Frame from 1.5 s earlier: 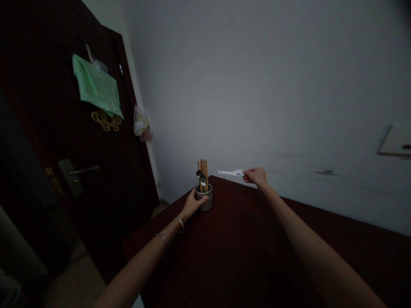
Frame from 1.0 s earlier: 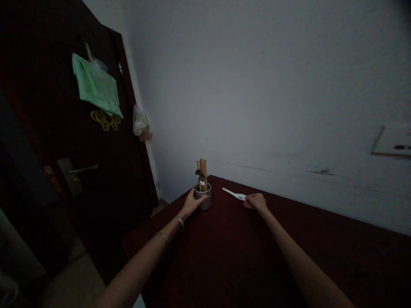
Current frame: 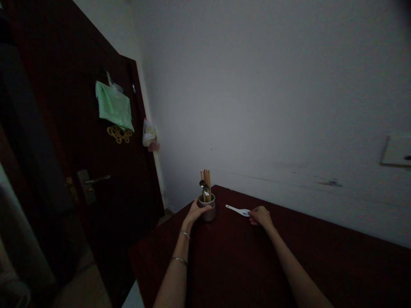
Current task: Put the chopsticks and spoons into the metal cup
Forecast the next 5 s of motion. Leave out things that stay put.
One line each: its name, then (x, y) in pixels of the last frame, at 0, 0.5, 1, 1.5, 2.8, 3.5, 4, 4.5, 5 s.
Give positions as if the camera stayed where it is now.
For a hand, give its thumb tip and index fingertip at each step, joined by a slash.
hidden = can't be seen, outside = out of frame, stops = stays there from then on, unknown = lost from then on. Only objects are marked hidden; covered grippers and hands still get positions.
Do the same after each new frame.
long thin metal spoon: (204, 190) (204, 190) (204, 190) (204, 190) (200, 187) (202, 180) (211, 183) (218, 184) (261, 204)
left hand: (210, 207)/(205, 197) (209, 209)/(209, 200) (209, 210)/(211, 200) (200, 185)/(198, 183) (199, 175)/(197, 176) (201, 168)/(200, 170) (208, 170)/(208, 172) (212, 172)/(211, 172) (201, 185)/(200, 183)
right hand: (248, 213)/(249, 213) (249, 203)/(250, 205) (208, 201)/(211, 196) (208, 202)/(209, 196) (209, 202)/(209, 196) (211, 201)/(212, 193) (214, 190)/(213, 187) (220, 190)/(220, 190) (262, 207)/(262, 208)

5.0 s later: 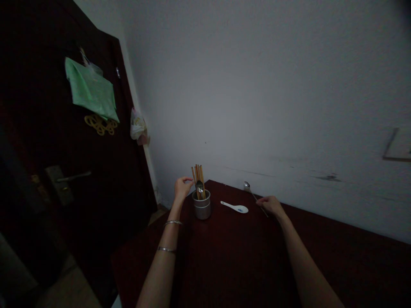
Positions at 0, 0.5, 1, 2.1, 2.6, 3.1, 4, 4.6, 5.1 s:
long thin metal spoon: (256, 199) (255, 202) (255, 202) (259, 209) stops
metal tablespoon: (200, 189) (200, 189) (201, 190) (213, 190) (220, 257) (212, 255) stops
wooden chopstick: hidden hidden hidden hidden hidden hidden hidden (194, 179) (192, 161)
wooden chopstick: hidden hidden hidden hidden hidden hidden hidden (195, 179) (194, 160)
left hand: (194, 182)/(193, 180) (200, 185)/(197, 181) (197, 185)/(198, 185) (203, 166)/(204, 168) (221, 229)/(221, 231) (219, 233)/(219, 238) (203, 183)/(203, 183) (198, 177)/(199, 180) (195, 149)/(196, 151)
right hand: (258, 203)/(258, 204) (258, 207)/(258, 207) (256, 206)/(257, 206) (241, 180)/(235, 180) (250, 235)/(245, 235) (262, 250)/(255, 250) (267, 242)/(261, 243) (277, 242)/(270, 244) (248, 198)/(242, 192)

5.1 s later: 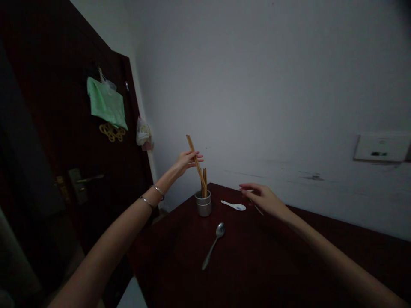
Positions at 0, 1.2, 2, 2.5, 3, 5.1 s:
white ceramic soup spoon: (234, 205) (234, 205) (234, 205) (233, 205) (225, 200) (229, 202)
wooden chopstick: (196, 163) (168, 231) (172, 233) (173, 231) (173, 230) (180, 236)
wooden chopstick: (198, 163) (246, 229) (238, 227) stops
left hand: (199, 153)/(200, 154) (182, 213)/(177, 221) (184, 225)/(177, 230) (187, 223)/(178, 230) (190, 219)/(178, 229) (204, 182)/(205, 182)
right hand: (243, 192)/(239, 188) (251, 230)/(247, 231) (239, 227)/(238, 229) (239, 210)/(235, 202) (227, 205)/(227, 198) (285, 234)/(276, 229)

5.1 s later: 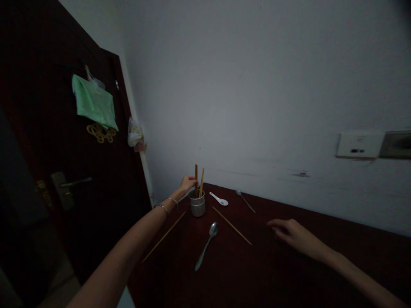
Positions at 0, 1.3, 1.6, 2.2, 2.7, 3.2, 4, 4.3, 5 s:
wooden chopstick: (196, 181) (233, 222) (218, 266) (205, 271) (206, 273) (214, 267) stops
wooden chopstick: (197, 181) (249, 223) (263, 231) (255, 226) (255, 227) stops
wooden chopstick: (202, 181) (202, 181) (202, 181) (202, 181) (202, 181) (202, 181) (203, 179) (202, 179) (199, 166)
wooden chopstick: (202, 182) (202, 182) (202, 182) (202, 182) (202, 182) (202, 182) (203, 179) (204, 179) (200, 166)
left hand: (198, 182)/(198, 182) (233, 206)/(232, 209) (228, 254)/(227, 244) (220, 263)/(222, 251) (225, 247)/(220, 241) (202, 176)/(197, 170) (204, 185)/(203, 184) (203, 186)/(204, 187) (200, 158)/(202, 159)
right hand: (276, 230)/(267, 226) (248, 222)/(246, 221) (263, 231)/(260, 231) (253, 227)/(254, 223) (256, 220)/(256, 224) (260, 215)/(256, 215) (260, 228)/(255, 230) (266, 229)/(259, 231) (252, 197)/(248, 199)

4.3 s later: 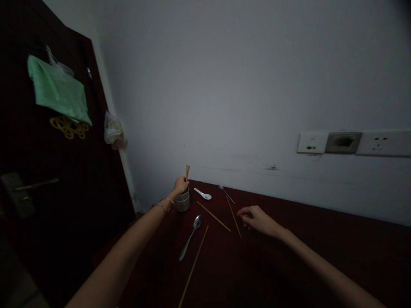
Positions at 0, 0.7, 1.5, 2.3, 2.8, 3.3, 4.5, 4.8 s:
wooden chopstick: (187, 176) (183, 163) (207, 166) hidden hidden (172, 200) stops
wooden chopstick: (188, 176) (184, 163) (210, 166) (220, 199) stops
left hand: (188, 183)/(189, 183) (185, 155)/(186, 156) (211, 157)/(212, 159) unknown
right hand: (242, 216)/(237, 219) (231, 189)/(228, 192) (208, 170)/(208, 171) (220, 202)/(220, 200) (217, 202)/(219, 201) (222, 195)/(224, 198) (356, 258)/(344, 250) unknown

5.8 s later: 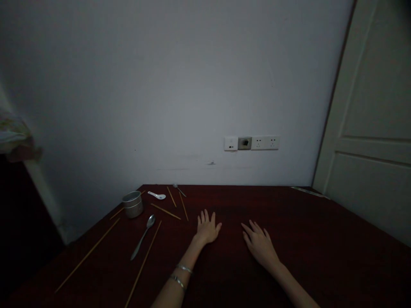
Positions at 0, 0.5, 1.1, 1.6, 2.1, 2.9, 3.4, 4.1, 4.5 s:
right hand: (245, 234)/(242, 224) (245, 234)/(242, 225) (244, 235)/(242, 225) (245, 236)/(243, 226) (245, 236)/(243, 226) (244, 238)/(243, 226) (244, 237)/(243, 226) (241, 232)/(238, 222) (198, 227)/(197, 225)

